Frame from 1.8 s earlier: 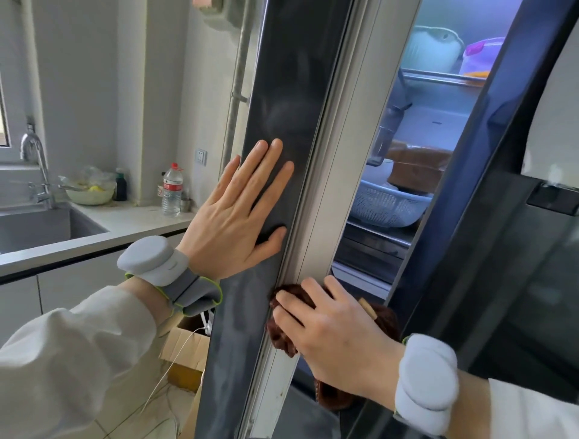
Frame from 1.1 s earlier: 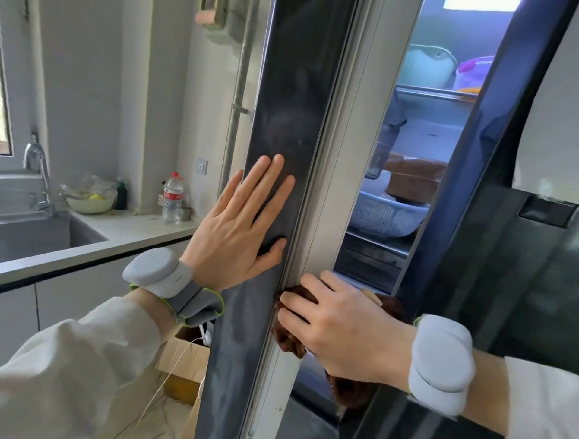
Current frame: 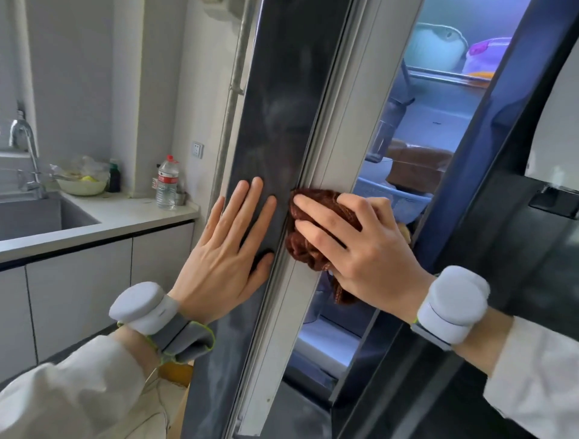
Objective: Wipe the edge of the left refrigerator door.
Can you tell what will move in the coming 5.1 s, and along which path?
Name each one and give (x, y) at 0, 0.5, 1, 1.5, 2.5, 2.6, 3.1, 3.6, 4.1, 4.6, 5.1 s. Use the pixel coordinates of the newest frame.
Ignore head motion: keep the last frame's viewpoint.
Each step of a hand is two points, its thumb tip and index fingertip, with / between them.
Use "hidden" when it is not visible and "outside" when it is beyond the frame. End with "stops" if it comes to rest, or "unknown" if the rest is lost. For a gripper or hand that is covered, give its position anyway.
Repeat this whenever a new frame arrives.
brown cloth: (318, 231) (300, 324) (304, 265) (286, 358) (283, 322) (295, 283) (274, 358) (285, 322) (278, 385) (288, 322) (274, 398)
dark refrigerator door with white flap and paper sheet: (276, 186) (284, 192) (275, 195) (271, 199) (266, 214) (261, 219) (264, 227) (268, 216) (272, 227) (276, 227) (275, 232)
left hand: (268, 243)/(269, 189) (271, 268)/(273, 206) (256, 288)/(266, 238) (249, 297)/(260, 249) (226, 327)/(242, 281) (227, 326)/(240, 282) (224, 327)/(241, 282) (227, 334)/(240, 289) (221, 349)/(237, 306) (226, 349)/(240, 309) (224, 349)/(241, 308)
right hand: (316, 231)/(301, 211) (294, 330)/(276, 311) (304, 264)/(289, 245) (281, 359)/(262, 345) (282, 326)/(268, 309) (293, 288)/(278, 272) (270, 361)/(257, 350) (290, 328)/(275, 306) (261, 394)/(251, 387) (291, 329)/(276, 305) (266, 410)/(254, 399)

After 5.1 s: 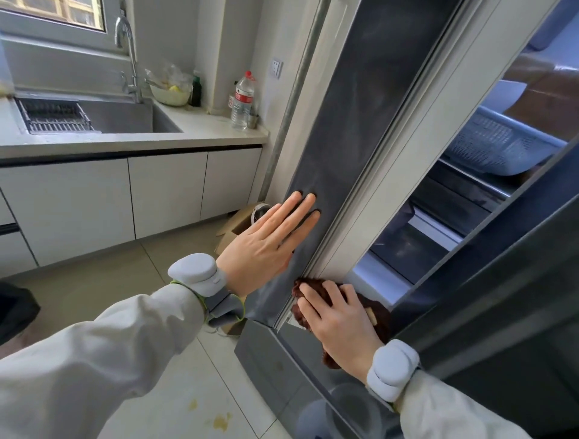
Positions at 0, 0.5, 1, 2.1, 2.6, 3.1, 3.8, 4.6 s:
brown cloth: (327, 299) (365, 288) (352, 276) (366, 285) (337, 316) (331, 317) (323, 284) (324, 284)
dark refrigerator door with white flap and paper sheet: (366, 136) (371, 133) (377, 123) (381, 154) (370, 160) (352, 170) (332, 155) (324, 173)
left hand: (291, 245)/(316, 207) (296, 247)/(320, 207) (293, 244)/(317, 207) (290, 263)/(318, 240) (289, 273)/(314, 239) (283, 269)/(307, 235) (242, 283)/(281, 262) (249, 284)/(282, 263)
right hand: (319, 305)/(308, 295) (330, 292)/(323, 283) (332, 283)/(321, 274) (345, 282)/(336, 279) (318, 311)/(311, 313) (303, 316)/(299, 312) (306, 283)/(296, 277) (313, 286)/(304, 276)

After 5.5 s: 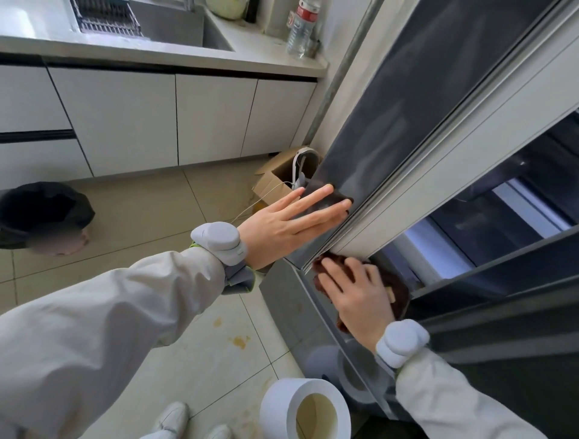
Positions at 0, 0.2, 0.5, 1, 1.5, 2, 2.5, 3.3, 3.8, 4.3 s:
brown cloth: (355, 279) (349, 290) (364, 277) (375, 294) (372, 294) (396, 265) (343, 274) (349, 280) (344, 248) (345, 235)
dark refrigerator door with white flap and paper sheet: (421, 109) (420, 118) (421, 121) (427, 112) (441, 103) (451, 110) (445, 112) (438, 119) (423, 128) (446, 103)
left hand: (304, 218)/(342, 208) (303, 225)/(342, 209) (304, 228)/(347, 210) (298, 234)/(344, 209) (304, 222)/(344, 210) (304, 224)/(345, 214) (304, 220)/(344, 210) (305, 221)/(344, 215) (254, 241)/(289, 215) (255, 227)/(290, 207)
right hand: (336, 274)/(327, 270) (320, 282)/(317, 291) (350, 274)/(337, 263) (328, 279)/(325, 286) (328, 296)/(326, 302) (348, 265)/(349, 265) (306, 291)/(305, 288) (321, 287)/(325, 292) (313, 247)/(304, 241) (313, 236)/(306, 233)

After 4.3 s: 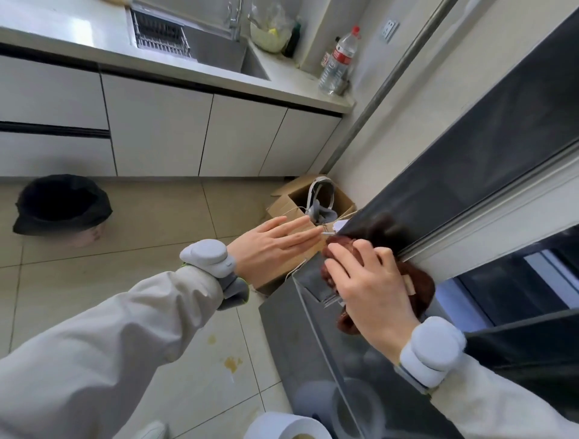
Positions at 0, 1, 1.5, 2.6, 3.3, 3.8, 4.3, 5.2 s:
brown cloth: (375, 272) (429, 274) (435, 287) outside outside hidden outside hidden
dark refrigerator door with white flap and paper sheet: (489, 163) (564, 113) outside outside outside hidden hidden hidden
left hand: (285, 251)/(321, 236) (348, 231)/(404, 213) (395, 208)/(455, 195) outside outside unknown
right hand: (345, 268)/(336, 263) (369, 254)/(360, 255) (407, 282)/(385, 280) outside outside unknown

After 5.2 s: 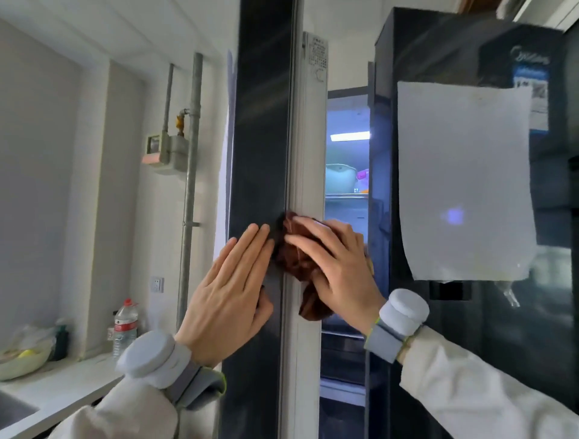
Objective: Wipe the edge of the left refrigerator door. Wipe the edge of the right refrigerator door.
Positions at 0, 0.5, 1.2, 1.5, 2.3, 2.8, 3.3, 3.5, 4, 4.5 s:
brown cloth: (306, 261) (300, 266) (301, 167) (300, 268) (292, 197) (287, 135) (287, 148) (290, 221) (353, 203) (435, 241)
dark refrigerator door with white flap and paper sheet: (262, 217) (261, 209) (263, 189) (258, 190) (261, 172) (248, 166) (256, 175) (256, 175) (267, 183) (280, 203)
dark refrigerator door with Midea logo and paper sheet: (470, 240) (470, 240) (470, 240) (470, 240) (470, 240) (470, 240) (470, 240) (470, 240) (470, 240) (455, 201)
left hand: (264, 281)/(268, 235) (269, 240)/(268, 196) (264, 244)/(265, 200) (263, 244)/(263, 200) (251, 203)/(248, 157) (241, 191)/(235, 151) (245, 201)/(239, 155) (246, 201)/(239, 156) (284, 231)/(295, 192) (338, 250)/(335, 219)
right hand: (312, 260)/(289, 233) (298, 265)/(288, 235) (313, 164)/(291, 133) (296, 268)/(280, 239) (301, 199)/(280, 164) (298, 129)/(275, 103) (295, 142)/(278, 114) (288, 217)/(271, 189) (364, 200)/(337, 174) (378, 242)/(366, 236)

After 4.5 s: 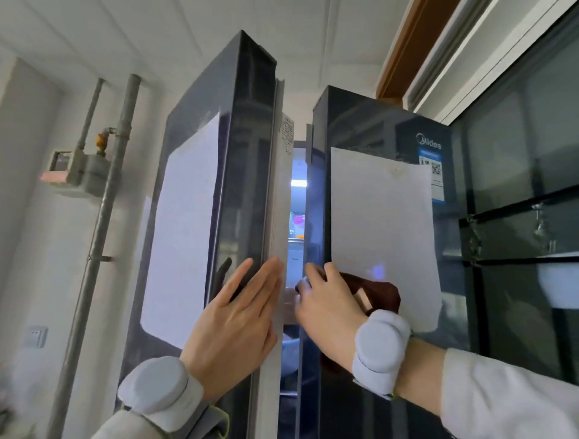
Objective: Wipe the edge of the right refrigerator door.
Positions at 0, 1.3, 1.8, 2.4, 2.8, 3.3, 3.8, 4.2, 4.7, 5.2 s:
brown cloth: (366, 297) (399, 236) (424, 83) (421, 118) (467, 86) (496, 111) (464, 59) (436, 135) (441, 165) (436, 135)
dark refrigerator door with white flap and paper sheet: (213, 249) (257, 192) stops
dark refrigerator door with Midea logo and paper sheet: (385, 262) (389, 240) (383, 193) (420, 188) (467, 174) (464, 192) (438, 184) (426, 195) (428, 199) (431, 211)
left hand: (274, 309)/(272, 272) (347, 283)/(348, 239) (372, 238)/(344, 195) (383, 189)/(382, 160) (423, 190)/(415, 166) (420, 189)/(412, 165) (400, 152)/(391, 135) (402, 168)/(398, 152) (402, 172)/(400, 168) (400, 178)/(401, 187)
right hand: (314, 297)/(302, 289) (406, 229)/(378, 203) (423, 85)/(391, 39) (409, 100)/(374, 110) (446, 79)/(413, 86) (434, 133)/(441, 138) (459, 39)/(413, 37) (433, 128)/(395, 125) (444, 153)/(399, 151) (430, 132)/(397, 123)

